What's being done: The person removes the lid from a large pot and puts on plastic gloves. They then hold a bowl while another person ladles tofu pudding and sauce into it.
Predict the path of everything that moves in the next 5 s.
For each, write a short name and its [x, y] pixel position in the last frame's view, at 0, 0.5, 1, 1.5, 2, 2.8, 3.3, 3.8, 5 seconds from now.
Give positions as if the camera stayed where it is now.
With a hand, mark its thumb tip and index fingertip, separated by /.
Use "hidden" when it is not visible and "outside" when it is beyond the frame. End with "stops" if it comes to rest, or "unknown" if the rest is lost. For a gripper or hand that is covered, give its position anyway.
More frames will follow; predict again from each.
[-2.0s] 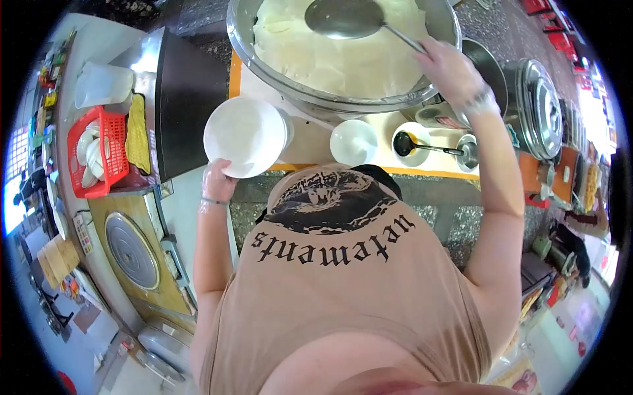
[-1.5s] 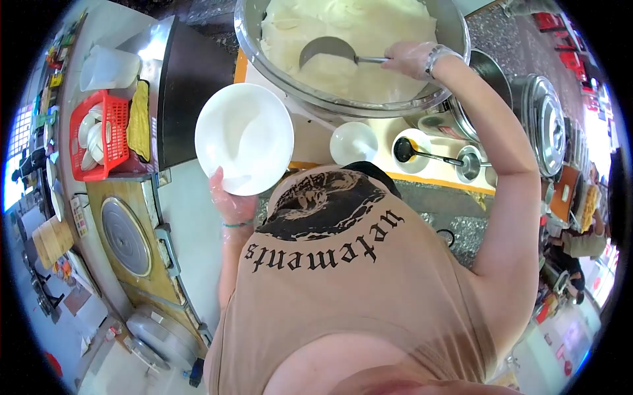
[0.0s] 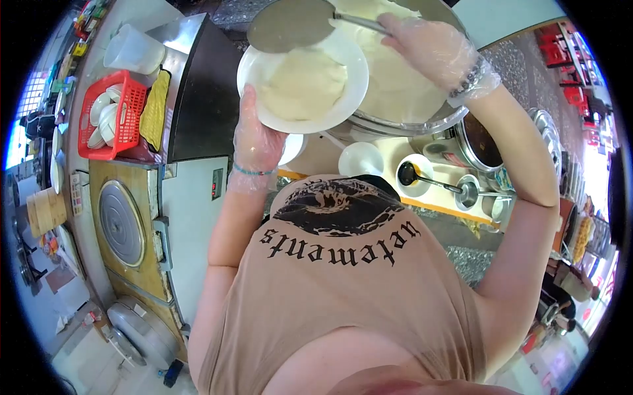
white serving bowl: [303, 81] [292, 75] [281, 79] [275, 81] [316, 73] [265, 84] [255, 92] [263, 95] [307, 137]
flat metal scoop: [305, 23] [390, 54] [401, 90] [394, 57] [351, 30] [391, 38] [382, 39] [367, 60] [331, 75]
left hand: [248, 86]/[276, 70] [234, 90]/[258, 73] [225, 95]/[248, 77] [219, 100]/[243, 80] [256, 70]/[285, 59] [208, 105]/[234, 81] [201, 116]/[224, 92] [206, 117]/[230, 93] [248, 156]/[271, 127]
right hand: [390, 46]/[398, 40] [426, 60]/[427, 57] [419, 95]/[422, 91] [440, 65]/[444, 62] [420, 29]/[434, 35] [419, 57]/[421, 57] [414, 62]/[414, 61] [398, 80]/[404, 80] [415, 73]/[418, 60]

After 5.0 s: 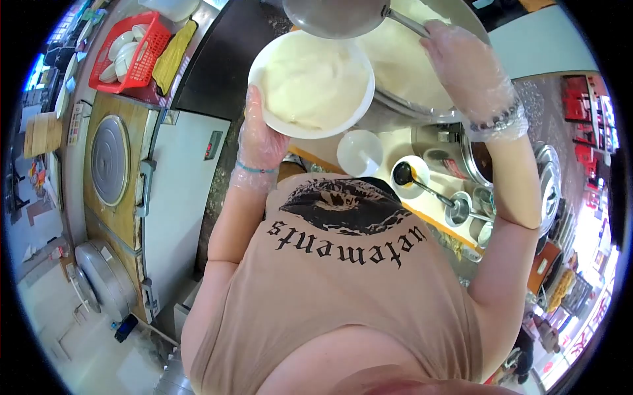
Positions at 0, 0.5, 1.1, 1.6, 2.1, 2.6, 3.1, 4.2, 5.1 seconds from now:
white serving bowl: [312, 85] [286, 129] [334, 163] [429, 183] [446, 174] [452, 181] [467, 179] [483, 173] [483, 171]
flat metal scoop: [348, 13] [408, 166] [358, 159] [347, 149] stops
black sauce ladle: [421, 187] [421, 187] [421, 187] [431, 192] [508, 201] [499, 158] [490, 165] [537, 183] [539, 196]
left hand: [249, 86]/[280, 69] [230, 132]/[260, 116] [293, 175]/[309, 152] [403, 196]/[406, 169] [422, 172]/[428, 157] [431, 177]/[435, 162] [448, 170]/[454, 160] [470, 161]/[471, 154] [468, 157]/[472, 150]
right hand: [430, 44]/[435, 35] [426, 209]/[428, 211] [416, 186]/[421, 185] [445, 210]/[448, 207] [518, 242]/[513, 240] [509, 167]/[509, 163] [495, 181]/[495, 176] [550, 216]/[544, 210] [529, 248]/[527, 236]

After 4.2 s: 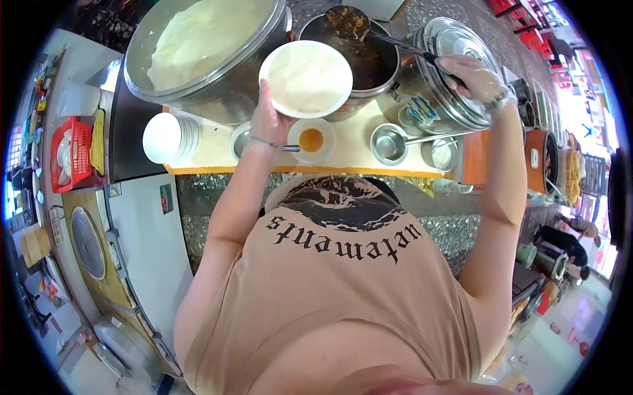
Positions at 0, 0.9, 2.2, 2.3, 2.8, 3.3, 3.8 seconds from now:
white serving bowl: [306, 79] [299, 77] [261, 119] [270, 119] [388, 133] [491, 161] [508, 148]
black sauce ladle: [380, 37] [389, 46] [339, 140] [342, 137] stops
left hand: [262, 79]/[284, 73] [252, 79]/[274, 70] [213, 116]/[240, 109] [221, 113]/[249, 108] [348, 106]/[369, 110] [476, 132]/[485, 142] [503, 129]/[508, 134]
right hand: [442, 61]/[437, 64] [437, 117]/[432, 107] [368, 146]/[374, 153] [383, 136]/[377, 143] [446, 136]/[415, 116] [518, 173]/[505, 154] [526, 162]/[515, 147]

